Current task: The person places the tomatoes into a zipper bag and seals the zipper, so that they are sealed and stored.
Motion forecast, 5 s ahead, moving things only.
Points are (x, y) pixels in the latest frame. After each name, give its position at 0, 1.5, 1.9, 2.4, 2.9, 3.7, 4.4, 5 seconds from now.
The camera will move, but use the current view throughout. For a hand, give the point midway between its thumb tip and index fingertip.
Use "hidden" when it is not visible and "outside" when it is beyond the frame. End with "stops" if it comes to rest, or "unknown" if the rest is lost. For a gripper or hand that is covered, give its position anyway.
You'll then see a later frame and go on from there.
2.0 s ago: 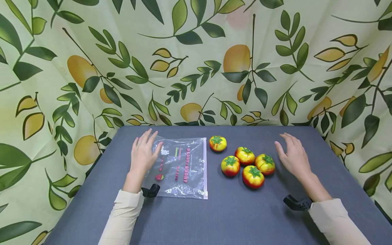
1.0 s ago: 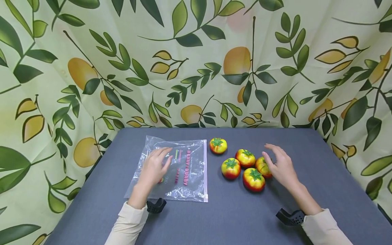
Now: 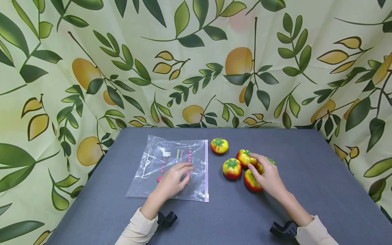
left hand: (194, 173) (211, 187) (210, 188) (208, 189) stops
right hand: (252, 162) (235, 181) (232, 185) (226, 190) (220, 191) (218, 188) (212, 184) (209, 183)

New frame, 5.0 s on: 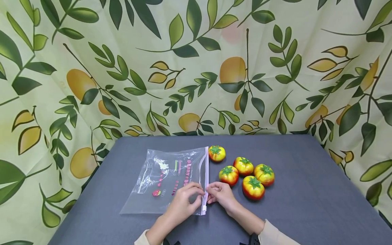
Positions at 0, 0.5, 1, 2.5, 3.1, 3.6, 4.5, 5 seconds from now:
left hand: (204, 198) (202, 193) (197, 189) (187, 182) (186, 182) (186, 182) (181, 181) (180, 181)
right hand: (207, 192) (207, 194) (208, 195) (214, 191) (221, 186) (225, 181) (229, 171) (225, 174)

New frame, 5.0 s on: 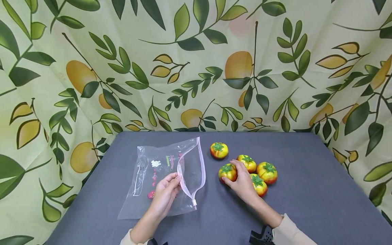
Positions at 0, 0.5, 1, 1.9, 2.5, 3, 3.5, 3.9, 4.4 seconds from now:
red and yellow tomato: (228, 174) (224, 176) (222, 177) (223, 177) (222, 176) (221, 175) (219, 175) (218, 173) (215, 174)
right hand: (229, 172) (225, 175) (224, 178) (224, 178) (223, 176) (223, 174) (221, 174) (220, 173) (217, 172)

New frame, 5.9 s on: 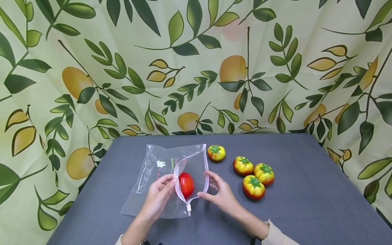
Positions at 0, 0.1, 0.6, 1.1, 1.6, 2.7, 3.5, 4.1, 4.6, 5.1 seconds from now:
red and yellow tomato: (185, 185) (181, 184) (174, 186) stops
left hand: (179, 182) (177, 181) (173, 179) stops
right hand: (202, 185) (203, 185) (205, 182) (215, 180) (225, 180) (258, 183) (259, 188) (253, 191) stops

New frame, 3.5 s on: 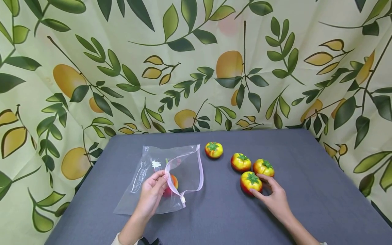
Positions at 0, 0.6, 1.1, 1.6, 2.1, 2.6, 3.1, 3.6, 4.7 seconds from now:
red and yellow tomato: (251, 183) (247, 186) (247, 186) (248, 185) (245, 184) (241, 184) (236, 182) (230, 182) (217, 182)
right hand: (257, 185) (251, 188) (250, 188) (251, 187) (248, 186) (243, 185) (238, 184) (233, 184) (219, 185)

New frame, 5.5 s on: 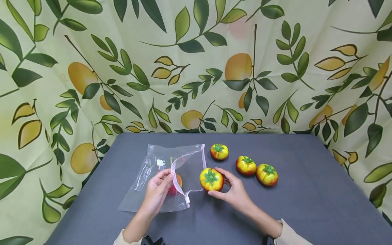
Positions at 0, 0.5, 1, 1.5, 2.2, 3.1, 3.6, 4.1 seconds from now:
red and yellow tomato: (174, 184) (175, 184) (174, 183) (172, 183) (167, 187) stops
red and yellow tomato: (211, 180) (206, 177) (203, 174) (187, 177) (180, 177) stops
left hand: (176, 176) (177, 177) (173, 176) (170, 174) (167, 172) stops
right hand: (214, 182) (208, 179) (204, 175) (203, 174) (202, 187) (214, 185) (224, 183) (231, 177)

